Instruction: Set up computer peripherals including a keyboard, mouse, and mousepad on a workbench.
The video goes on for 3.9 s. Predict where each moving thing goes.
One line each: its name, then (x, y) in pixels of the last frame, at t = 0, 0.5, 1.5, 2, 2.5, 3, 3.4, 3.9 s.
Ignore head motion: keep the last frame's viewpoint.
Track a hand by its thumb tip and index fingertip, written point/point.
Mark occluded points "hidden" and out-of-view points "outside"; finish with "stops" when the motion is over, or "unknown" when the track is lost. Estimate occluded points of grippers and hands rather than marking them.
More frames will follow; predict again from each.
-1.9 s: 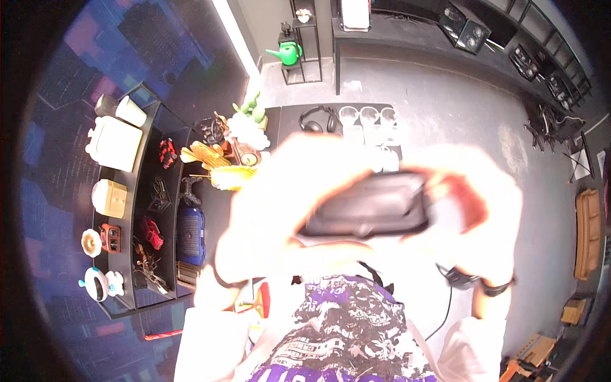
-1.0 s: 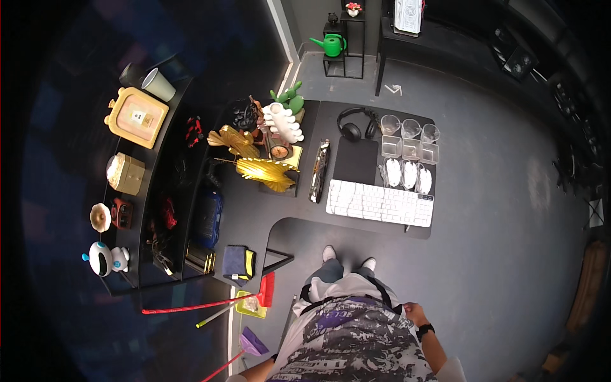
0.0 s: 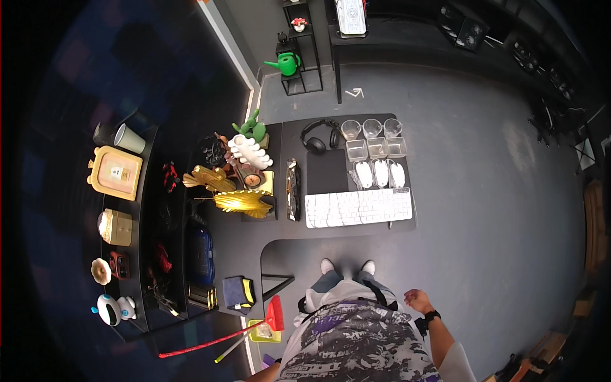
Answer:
white keyboard: (359, 208) (359, 208) (359, 208) (359, 208) (359, 208) (355, 218) (356, 218) (387, 249)
left hand: (309, 344)/(313, 342) (298, 227)/(301, 227) (325, 184)/(333, 181) (318, 190)/(325, 188) (311, 209)/(309, 203) (302, 236)/(294, 231) (298, 244)/(290, 238) (312, 266)/(309, 262)
right hand: (409, 297)/(405, 296) (384, 213)/(379, 211) (377, 189)/(370, 186) (377, 194)/(372, 192) (408, 219)/(411, 212) (395, 233)/(404, 219) (394, 229)/(400, 216) (417, 226)/(421, 222)

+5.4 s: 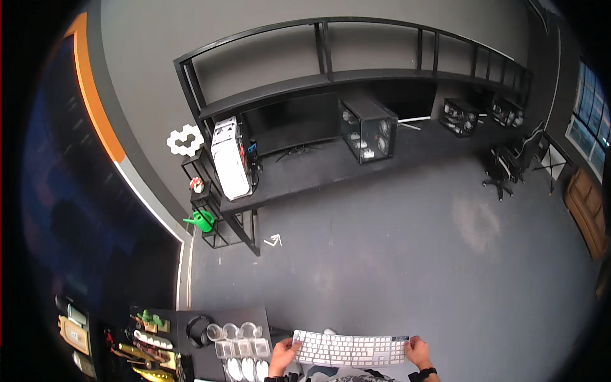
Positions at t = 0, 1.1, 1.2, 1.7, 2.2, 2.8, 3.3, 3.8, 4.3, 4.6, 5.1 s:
white keyboard: (350, 350) (321, 246) (319, 244) (314, 229) (317, 227) (310, 223) (321, 183) stops
left hand: (298, 341)/(296, 340) (277, 274)/(271, 279) (277, 272)/(271, 278) (284, 256)/(276, 259) (296, 256)/(284, 259) (292, 254)/(276, 254) (272, 258)/(255, 257) (332, 369)/(333, 369) (416, 358)/(413, 359) (452, 339)/(451, 344) (453, 330)/(455, 332)
right hand: (406, 342)/(411, 341) (369, 257)/(371, 257) (367, 254)/(370, 255) (364, 243)/(366, 242) (370, 243)/(371, 242) (362, 240)/(363, 240) (345, 235)/(348, 232) (424, 274)/(424, 270) (373, 245)/(372, 243) (332, 269)/(332, 269) (365, 293)/(367, 292)

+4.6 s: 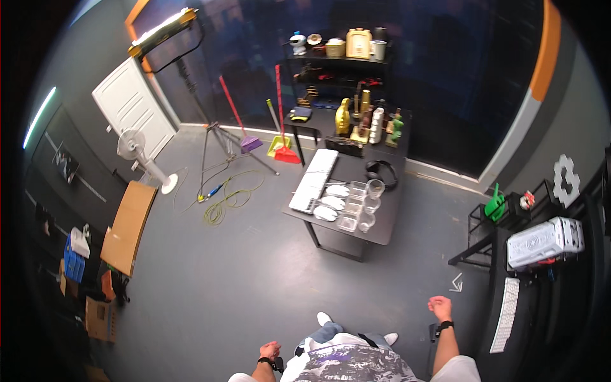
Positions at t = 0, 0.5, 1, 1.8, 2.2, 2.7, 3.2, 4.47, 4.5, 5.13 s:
white keyboard: (313, 180) (313, 180) (313, 180) (313, 180) (313, 180) (357, 147) (360, 131) (324, 354) (326, 362) outside
left hand: (280, 346)/(278, 342) (287, 354)/(283, 353) (248, 332)/(247, 331) (324, 184)/(327, 182) (352, 179)/(362, 167) (357, 175)/(365, 167) (370, 159)/(372, 158) (388, 329)/(390, 329) (391, 335)/(391, 335) (398, 373)/(402, 373)
right hand: (432, 302)/(432, 302) (389, 320)/(389, 322) (346, 283)/(344, 285) (339, 258)/(338, 257) (323, 255)/(324, 256) (325, 240)/(330, 247) (341, 237)/(341, 248) (294, 321)/(277, 326) (296, 326)/(279, 331) (307, 365)/(294, 369)

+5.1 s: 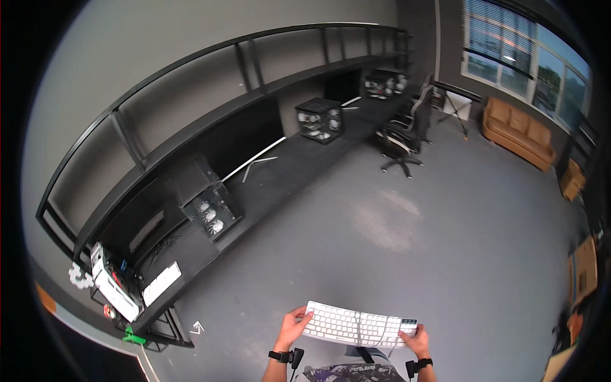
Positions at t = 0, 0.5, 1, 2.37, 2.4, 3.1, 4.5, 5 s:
white keyboard: (360, 328) (346, 275) (319, 234) (297, 218) (296, 218) (291, 215) hidden hidden
left hand: (312, 313)/(311, 308) (300, 308)/(299, 306) (295, 278)/(295, 278) (294, 286)/(283, 296) (294, 286)/(283, 295) (290, 283)/(278, 294) (429, 329)/(427, 328) (443, 312)/(439, 311)
right hand: (401, 332)/(416, 325) (394, 275)/(401, 271) (384, 255)/(391, 252) (348, 241)/(351, 237) (348, 241)/(351, 237) (343, 238)/(342, 232) (325, 299)/(326, 299) (332, 349)/(334, 348)

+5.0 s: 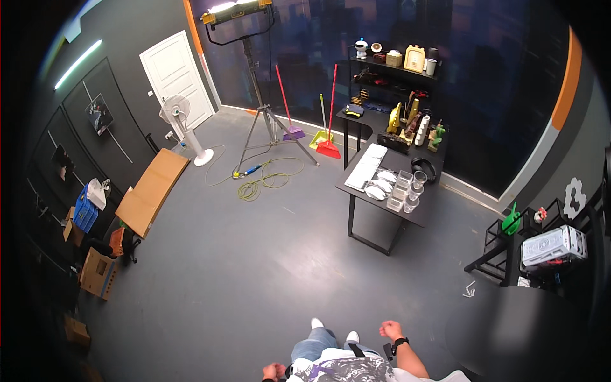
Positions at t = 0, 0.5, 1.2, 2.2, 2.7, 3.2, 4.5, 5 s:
white keyboard: (366, 166) (366, 166) (366, 166) (389, 169) (393, 167) (388, 194) outside outside
left hand: (273, 364)/(277, 365) (256, 314)/(259, 315) (312, 213)/(315, 214) (384, 184)/(391, 174) (394, 170)/(395, 171) (410, 186)/(407, 190) outside/(349, 381) outside
right hand: (382, 324)/(380, 325) (380, 320)/(379, 320) (361, 242)/(359, 241) (352, 237)/(354, 244) (366, 226)/(367, 241) (363, 264)/(360, 277) (250, 324)/(243, 320) (257, 377)/(249, 375)

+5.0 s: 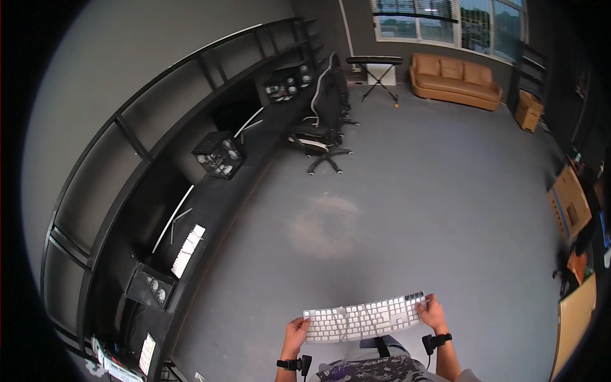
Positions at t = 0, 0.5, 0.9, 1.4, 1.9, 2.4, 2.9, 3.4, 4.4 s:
white keyboard: (365, 320) (354, 285) (360, 243) (346, 224) (320, 207) (316, 190) (315, 187) (313, 203) (313, 211)
left hand: (310, 320)/(312, 320) (301, 297)/(301, 298) (312, 242)/(313, 244) (303, 234)/(302, 238) (284, 234)/(284, 241) (281, 211)/(283, 217) (296, 216)/(293, 222) (300, 235)/(293, 245) (299, 243)/(291, 252)
right hand: (419, 304)/(428, 299) (407, 268)/(412, 262) (417, 243)/(422, 240) (395, 217)/(398, 214) (356, 192)/(359, 187) (354, 180)/(357, 174) (342, 169)/(340, 165) (331, 185)/(329, 182) (333, 186)/(333, 185)

